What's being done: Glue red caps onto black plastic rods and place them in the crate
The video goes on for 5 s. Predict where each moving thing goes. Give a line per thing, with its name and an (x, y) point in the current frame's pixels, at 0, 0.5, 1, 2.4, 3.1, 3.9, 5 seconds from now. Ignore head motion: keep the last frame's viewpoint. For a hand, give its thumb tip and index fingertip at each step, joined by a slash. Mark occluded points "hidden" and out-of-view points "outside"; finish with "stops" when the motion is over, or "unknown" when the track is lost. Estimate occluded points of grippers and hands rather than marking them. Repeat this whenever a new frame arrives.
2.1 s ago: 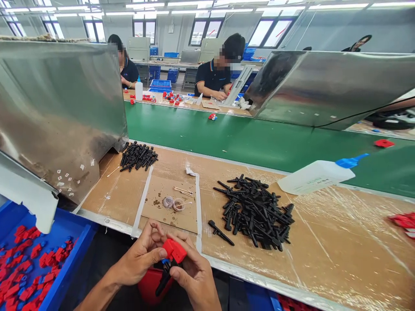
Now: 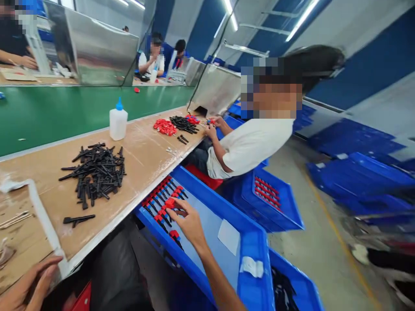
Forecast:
red cap with blue tip: (171, 204) (179, 230) hidden hidden hidden hidden hidden
black plastic rod: (181, 212) (185, 239) hidden hidden hidden hidden hidden
black plastic rod: (78, 219) (78, 219) (78, 219) outside outside outside outside
right hand: (169, 209)/(170, 199) (178, 228)/(179, 226) (165, 203)/(163, 198) outside (10, 253)/(19, 245) outside (2, 289)/outside

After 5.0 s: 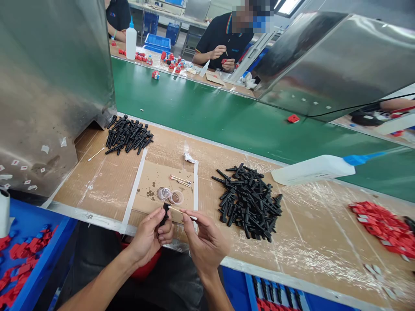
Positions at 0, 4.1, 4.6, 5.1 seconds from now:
thin glue swab: (183, 213) (182, 198) stops
left hand: (165, 209)/(169, 219) (43, 235)/(42, 226) unknown

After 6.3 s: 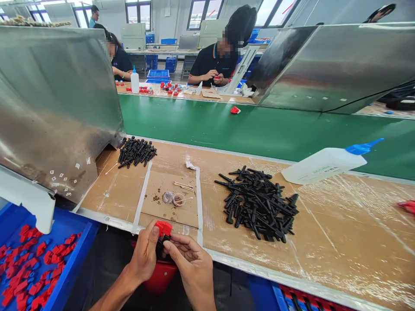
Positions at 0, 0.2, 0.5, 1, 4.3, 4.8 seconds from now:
black plastic rod: (162, 248) (159, 267) hidden hidden hidden hidden
red cap with blue tip: (163, 230) (172, 245) (180, 254) (190, 255) hidden hidden
black plastic rod: hidden hidden hidden hidden (354, 239) (247, 229)
left hand: (157, 227)/(167, 239) (164, 233)/(175, 252) (175, 258)/(183, 242) (182, 269)/(187, 242) unknown
right hand: (166, 244)/(170, 239) (169, 261)/(173, 229) (177, 266)/(177, 236) (186, 271)/(190, 239) (348, 241)/(342, 231) unknown

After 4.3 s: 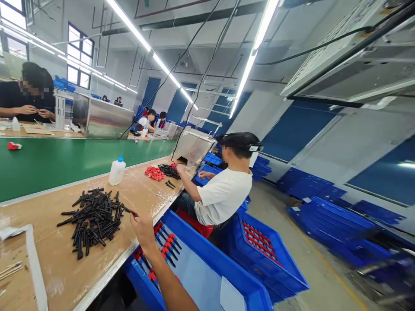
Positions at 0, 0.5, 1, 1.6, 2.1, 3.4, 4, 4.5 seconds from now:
thin glue swab: outside outside outside outside (0, 307) outside outside outside
black plastic rod: (130, 212) (82, 265) outside outside outside outside outside outside

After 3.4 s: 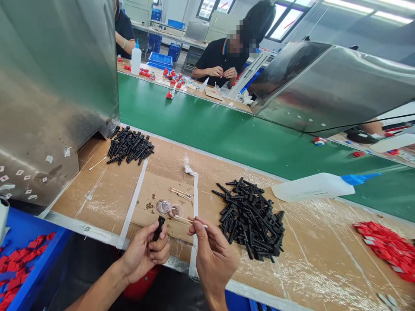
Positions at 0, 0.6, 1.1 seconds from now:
thin glue swab: (189, 221) (177, 226) (176, 226)
right hand: (195, 225)/(194, 219) (181, 232)/(180, 223) (181, 233)/(179, 224)

